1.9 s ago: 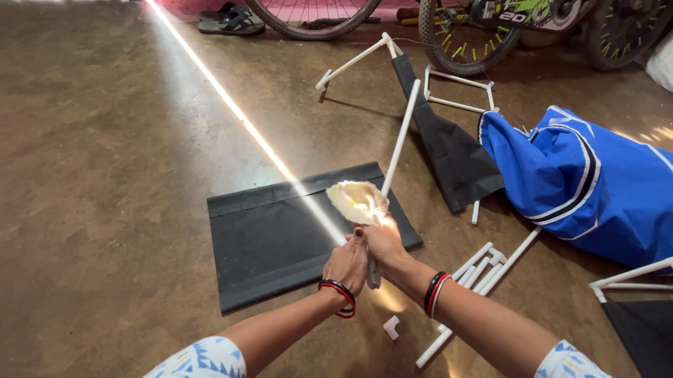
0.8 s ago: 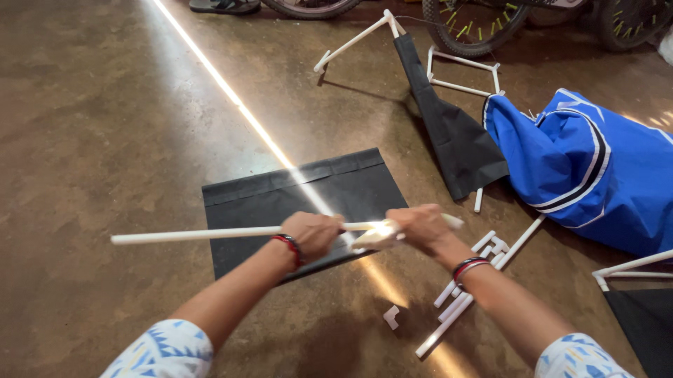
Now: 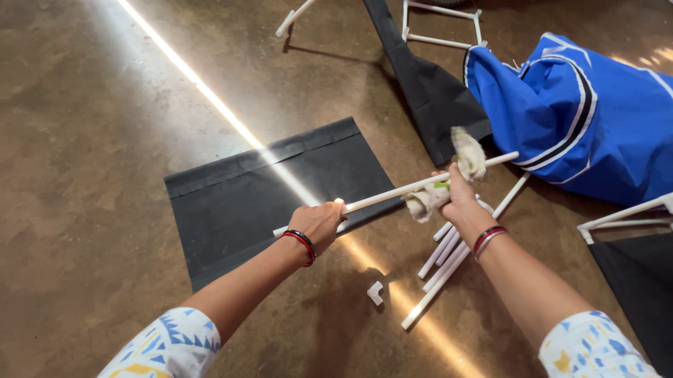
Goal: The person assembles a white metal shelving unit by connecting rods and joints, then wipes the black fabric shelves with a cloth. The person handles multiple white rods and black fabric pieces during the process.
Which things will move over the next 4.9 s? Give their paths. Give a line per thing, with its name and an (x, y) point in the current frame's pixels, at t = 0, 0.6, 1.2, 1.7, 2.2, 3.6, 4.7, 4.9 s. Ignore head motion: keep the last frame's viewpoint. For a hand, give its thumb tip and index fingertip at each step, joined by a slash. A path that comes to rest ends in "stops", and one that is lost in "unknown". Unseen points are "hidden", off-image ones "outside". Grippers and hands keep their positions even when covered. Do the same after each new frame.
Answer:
long white rod: (397, 193) (490, 158) (496, 150) (492, 152) (492, 153) (420, 194) (169, 291) (157, 297)
white and green wiping cloth: (447, 181) (455, 187) (450, 178) (449, 180) (450, 181) (445, 198) (399, 213) (389, 219)
left hand: (342, 216)/(339, 215) (377, 225)/(374, 213) (357, 232)/(362, 208) (355, 231)/(361, 205) (380, 220)/(378, 198) (360, 228)/(362, 205) (355, 231)/(359, 210) (356, 231)/(358, 211)
right hand: (442, 165)/(433, 172) (449, 177)/(445, 183) (448, 173)/(450, 178) (446, 175)/(448, 182) (447, 175)/(446, 181) (438, 187)/(442, 188) (395, 211)/(409, 205) (383, 216)/(396, 208)

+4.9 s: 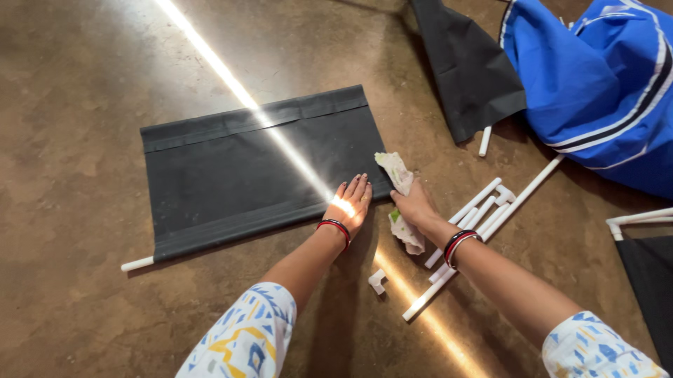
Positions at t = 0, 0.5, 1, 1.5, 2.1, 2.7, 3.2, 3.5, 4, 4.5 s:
long white rod: (487, 233) (487, 233) (474, 230) (447, 193) (295, 258) (298, 235) (293, 242) (301, 225) (340, 233) (377, 226)
white and green wiping cloth: (401, 194) (488, 203) (486, 215) (437, 173) (458, 206) (450, 212) (459, 205) (476, 148) (408, 143) (376, 177)
left hand: (362, 205)/(367, 184) (370, 207)/(376, 186) (402, 221)/(416, 201) (404, 208)/(390, 204) (288, 233)/(270, 234) (296, 217)/(278, 212) (287, 226)/(267, 224) (275, 218)/(258, 221) (329, 222)/(317, 236) (371, 225)/(359, 230)
right hand: (394, 191)/(409, 183) (496, 202)/(510, 191) (488, 203)/(495, 208) (444, 151)/(473, 155) (428, 171)/(439, 183) (422, 164)/(434, 181) (431, 174)/(441, 185) (509, 143)/(499, 158) (461, 124)/(436, 138) (418, 165)/(405, 170)

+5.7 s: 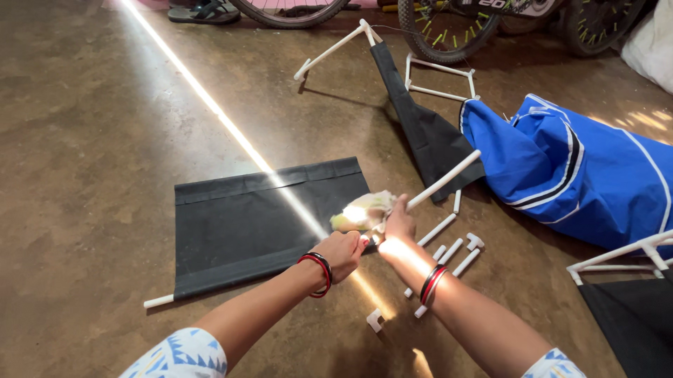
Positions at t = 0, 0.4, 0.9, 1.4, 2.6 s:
long white rod: (379, 224) (407, 211) (298, 173) (281, 243) (349, 235)
white and green wiping cloth: (365, 214) (390, 198) (357, 257) (352, 247) (346, 221)
left hand: (368, 239)/(355, 251) (355, 252)/(344, 259) (337, 216)/(341, 201) (334, 246)/(325, 241) (350, 248)/(348, 249)
right hand: (405, 195)/(384, 210) (420, 185)/(408, 193) (344, 229)/(354, 232) (343, 236)/(350, 232) (381, 204)/(367, 211)

